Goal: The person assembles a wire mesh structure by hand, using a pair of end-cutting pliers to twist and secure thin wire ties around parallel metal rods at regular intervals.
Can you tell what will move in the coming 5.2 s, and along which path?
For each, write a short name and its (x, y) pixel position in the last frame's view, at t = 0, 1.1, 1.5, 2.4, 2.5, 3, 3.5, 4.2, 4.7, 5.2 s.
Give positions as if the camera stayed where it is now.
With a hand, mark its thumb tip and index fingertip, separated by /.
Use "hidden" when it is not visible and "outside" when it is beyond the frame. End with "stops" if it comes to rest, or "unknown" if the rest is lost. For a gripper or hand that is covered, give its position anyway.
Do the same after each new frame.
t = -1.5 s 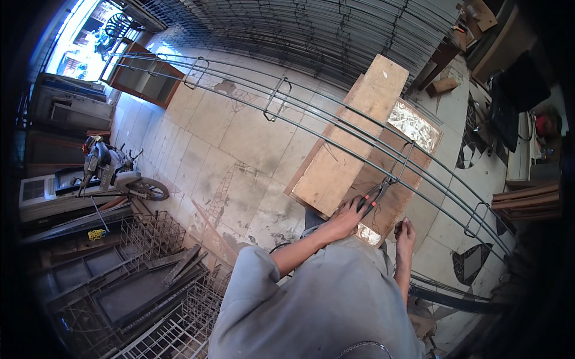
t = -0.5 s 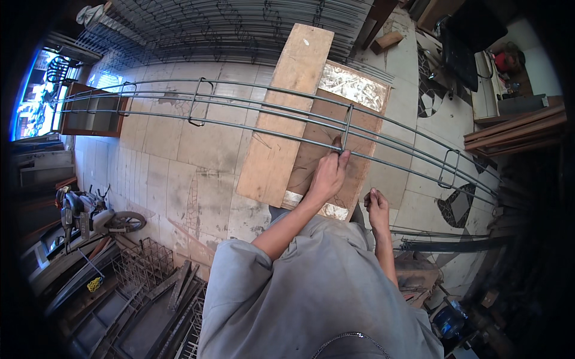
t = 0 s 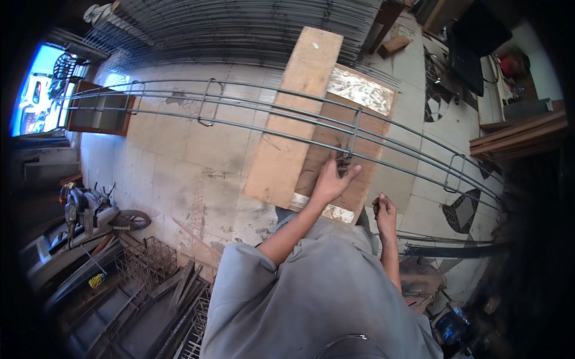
end-cutting pliers with black and orange handles: (342, 165) (335, 179) stops
thin dark tie wire: (376, 205) (444, 199) (442, 197) (426, 213) (425, 209) (441, 196) stops
left hand: (360, 169)/(339, 152) (387, 231)/(391, 209) (422, 230)/(424, 210) (447, 198)/(438, 188) (446, 196)/(438, 187) (445, 190)/(440, 187) stops
right hand: (381, 193)/(374, 205) (448, 191)/(447, 189) (442, 191)/(444, 189) (430, 211)/(425, 211) (428, 208)/(424, 210) (438, 198)/(437, 199) (438, 198)/(437, 195) (437, 198)/(436, 195) (437, 198)/(435, 198) (435, 201)/(434, 201)

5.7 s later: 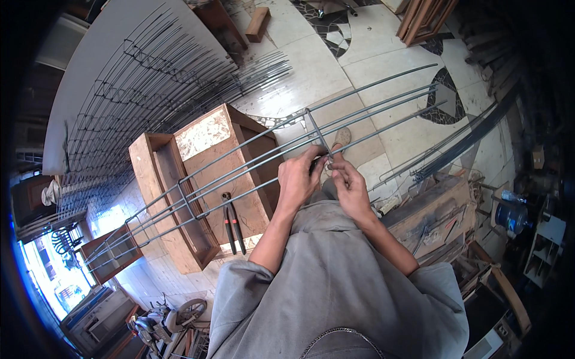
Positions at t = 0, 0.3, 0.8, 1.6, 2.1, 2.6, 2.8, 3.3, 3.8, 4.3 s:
thin dark tie wire: (328, 163) (330, 159) (327, 151) (325, 139) (328, 154) (326, 157) (327, 157) (326, 155) (328, 157) (331, 157)
left hand: (327, 159)/(323, 153) (327, 161)/(326, 153) (330, 165)/(326, 153) (334, 160)/(325, 160) (330, 159)/(321, 161) (324, 163)/(314, 163) (326, 162)/(315, 163) (326, 157)/(310, 164) (326, 156)/(309, 164) (332, 155)/(316, 159)
right hand: (334, 172)/(331, 169) (341, 172)/(341, 163) (331, 155)/(326, 139) (329, 121)/(322, 111) (346, 126)/(349, 118) (340, 159)/(322, 146) (332, 154)/(323, 141) (329, 156)/(328, 147) (333, 168)/(332, 158) (341, 170)/(336, 160)

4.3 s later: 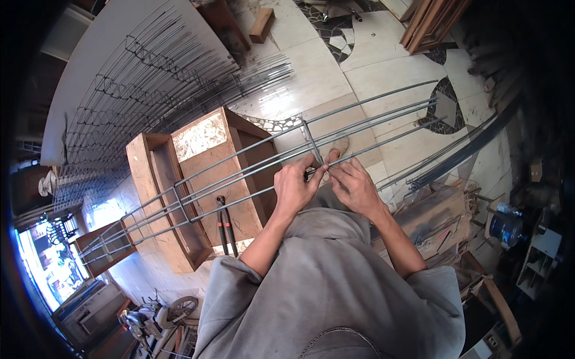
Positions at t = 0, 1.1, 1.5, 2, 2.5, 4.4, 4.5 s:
left hand: (327, 167)/(312, 170) (324, 178)/(322, 169) (323, 169)/(320, 169) (318, 160)/(314, 164) (318, 153)/(312, 152) (332, 154)/(330, 151) (333, 154)/(330, 151)
right hand: (336, 182)/(332, 171) (326, 177)/(320, 173) (345, 161)/(336, 148) (327, 167)/(329, 162) (330, 170)/(331, 164) (346, 184)/(345, 166) (347, 183)/(346, 165)

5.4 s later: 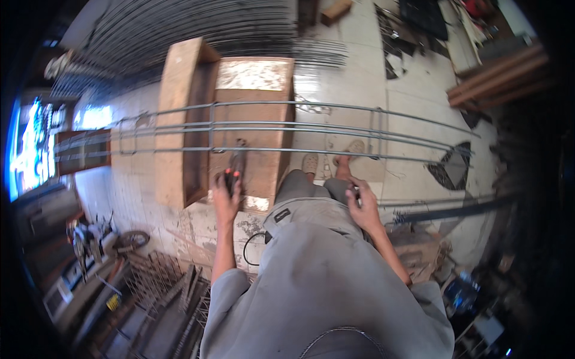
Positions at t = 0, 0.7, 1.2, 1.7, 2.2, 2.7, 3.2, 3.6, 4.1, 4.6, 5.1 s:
end-cutting pliers with black and orange handles: (234, 171) (364, 171) (406, 202) (405, 192) (406, 183) (404, 177) (429, 172) (437, 181) (423, 176) stops
left hand: (239, 183)/(225, 171) (368, 192)/(365, 161) (398, 217)/(398, 217) (400, 190)/(409, 197) (403, 177)/(425, 187) (394, 172)/(419, 181) (423, 206)/(427, 170) (420, 185)/(429, 166) (378, 179)/(375, 163) (376, 168)/(368, 162) (377, 175)/(369, 163)
right hand: (349, 192)/(351, 180) (368, 205)/(385, 175) (444, 219)/(434, 182) (426, 204)/(416, 167) (419, 217)/(416, 182) (423, 223)/(418, 190) (444, 168)/(447, 175) (444, 211)/(441, 162) (441, 198)/(456, 172) (443, 196)/(455, 178) (443, 193)/(457, 180)

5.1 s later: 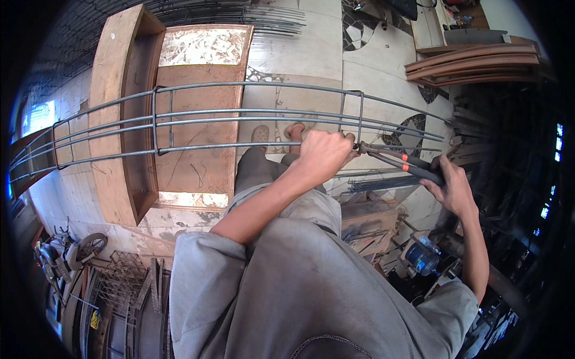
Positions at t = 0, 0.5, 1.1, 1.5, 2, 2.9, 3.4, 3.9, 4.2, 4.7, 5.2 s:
end-cutting pliers with black and orange handles: (404, 162) (408, 188) (416, 173) (407, 182) (404, 187) (414, 185) (410, 190) (331, 206) (285, 222) (243, 207) (229, 174)
left hand: (350, 161)/(341, 148) (407, 192)/(419, 177) (409, 193)/(425, 164) (407, 183)/(420, 168) (407, 194)/(423, 177) (403, 210)/(412, 180) (327, 168)/(325, 159) (291, 182)/(304, 174) (240, 203)/(243, 191) (193, 196)/(194, 194) (186, 167)/(182, 163)
right hand: (423, 183)/(438, 170) (434, 188)/(429, 192) (428, 187)/(432, 179) (423, 208)/(439, 178) (439, 182)/(424, 199) (430, 211)/(430, 187) (431, 213)/(408, 208) (370, 217)/(345, 221) (341, 255)/(315, 240) (277, 234)/(264, 218) (248, 200)/(253, 174)

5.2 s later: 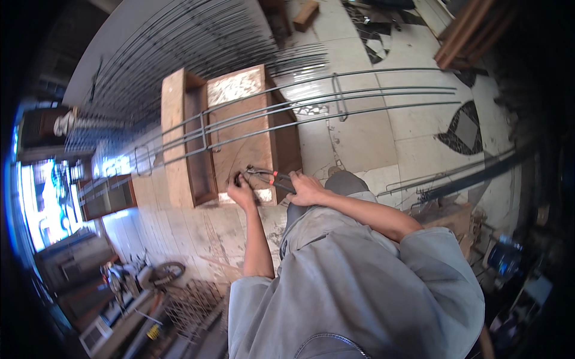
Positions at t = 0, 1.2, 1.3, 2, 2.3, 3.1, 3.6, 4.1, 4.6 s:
end-cutting pliers with black and orange handles: (273, 177) (375, 167) (374, 159) (360, 150) (364, 149) (378, 144) (371, 185) (350, 187) (289, 173)
left hand: (240, 176)/(237, 173) (332, 101)/(341, 109) (330, 101)/(339, 112) (330, 100)/(341, 110) (328, 100)/(340, 109) (328, 101)/(340, 106) (278, 166)/(280, 163) (217, 144)/(210, 145) (228, 155)/(209, 149)
right hand: (291, 197)/(294, 176) (372, 192)/(376, 177) (371, 184)/(375, 169) (358, 174)/(364, 161) (358, 173)/(359, 167) (373, 170)/(374, 166) (380, 205)/(378, 189) (364, 205)/(361, 189) (302, 193)/(304, 180)

